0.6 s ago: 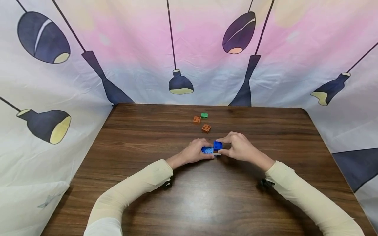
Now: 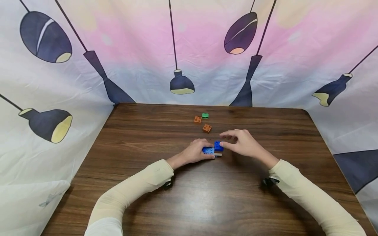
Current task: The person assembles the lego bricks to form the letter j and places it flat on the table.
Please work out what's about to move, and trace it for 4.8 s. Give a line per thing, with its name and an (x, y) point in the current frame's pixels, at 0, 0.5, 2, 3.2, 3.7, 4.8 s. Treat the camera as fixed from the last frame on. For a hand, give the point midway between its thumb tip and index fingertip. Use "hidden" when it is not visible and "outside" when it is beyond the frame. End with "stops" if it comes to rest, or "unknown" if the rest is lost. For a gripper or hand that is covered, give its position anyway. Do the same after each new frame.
orange square lego brick: (207, 128) (207, 128) (207, 128) (215, 125) (218, 125) (220, 137)
right hand: (216, 140) (215, 130) (203, 129) (210, 126) (212, 125) (213, 138)

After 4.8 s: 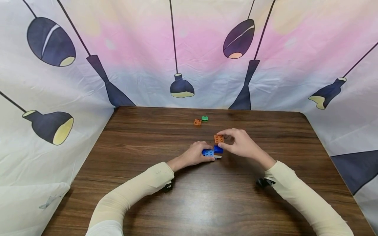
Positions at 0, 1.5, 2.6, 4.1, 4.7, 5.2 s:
right hand: (213, 140) (213, 145) (213, 147) (206, 129) (199, 124) (194, 122)

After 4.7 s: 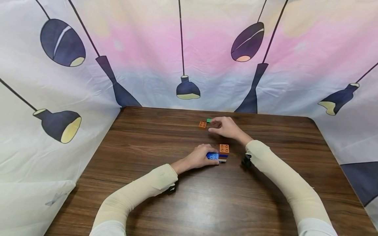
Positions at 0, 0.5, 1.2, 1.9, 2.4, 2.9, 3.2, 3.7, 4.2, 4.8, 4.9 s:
orange square lego brick: (203, 125) (203, 125) (202, 125) (206, 130) (207, 131) (212, 130) (216, 129) (221, 129) (224, 133) (225, 140) (225, 140)
right hand: (205, 126) (199, 124) (198, 125) (202, 130) (201, 131) (207, 130) (210, 129) (215, 129) (218, 133) (220, 141) (220, 141)

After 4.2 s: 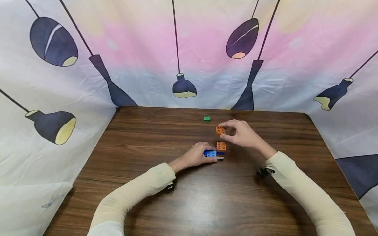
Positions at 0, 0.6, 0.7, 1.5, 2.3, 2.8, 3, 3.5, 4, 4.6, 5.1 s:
orange square lego brick: (220, 130) (222, 138) (222, 138) (222, 142) stops
right hand: (215, 131) (216, 138) (216, 139) (217, 144) stops

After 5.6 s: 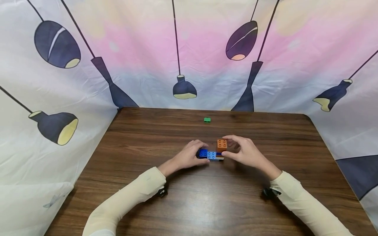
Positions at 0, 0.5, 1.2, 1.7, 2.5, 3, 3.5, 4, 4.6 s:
dark blue square lego brick: (220, 154) (220, 154) (220, 148) (220, 144) (220, 140) (219, 139) stops
orange square lego brick: (220, 151) (220, 151) (220, 144) (220, 139) (220, 136) (219, 134) stops
orange square lego brick: (222, 144) (222, 143) (221, 137) (221, 133) (221, 130) stops
left hand: (204, 154) (200, 154) (201, 152) (201, 149) (201, 148) (202, 151) (202, 149) stops
right hand: (218, 146) (217, 146) (218, 139) (218, 134) (218, 133) stops

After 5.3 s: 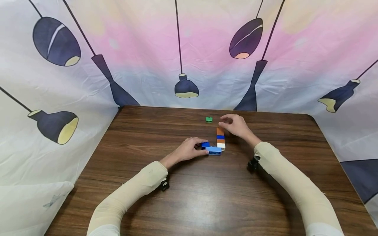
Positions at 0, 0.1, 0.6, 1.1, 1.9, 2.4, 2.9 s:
small green lego brick: (209, 119) (209, 119) (209, 119) (209, 120) (216, 123) (218, 124) (219, 126)
right hand: (215, 121) (214, 120) (207, 119) (206, 120) (213, 122) (216, 125) (217, 126)

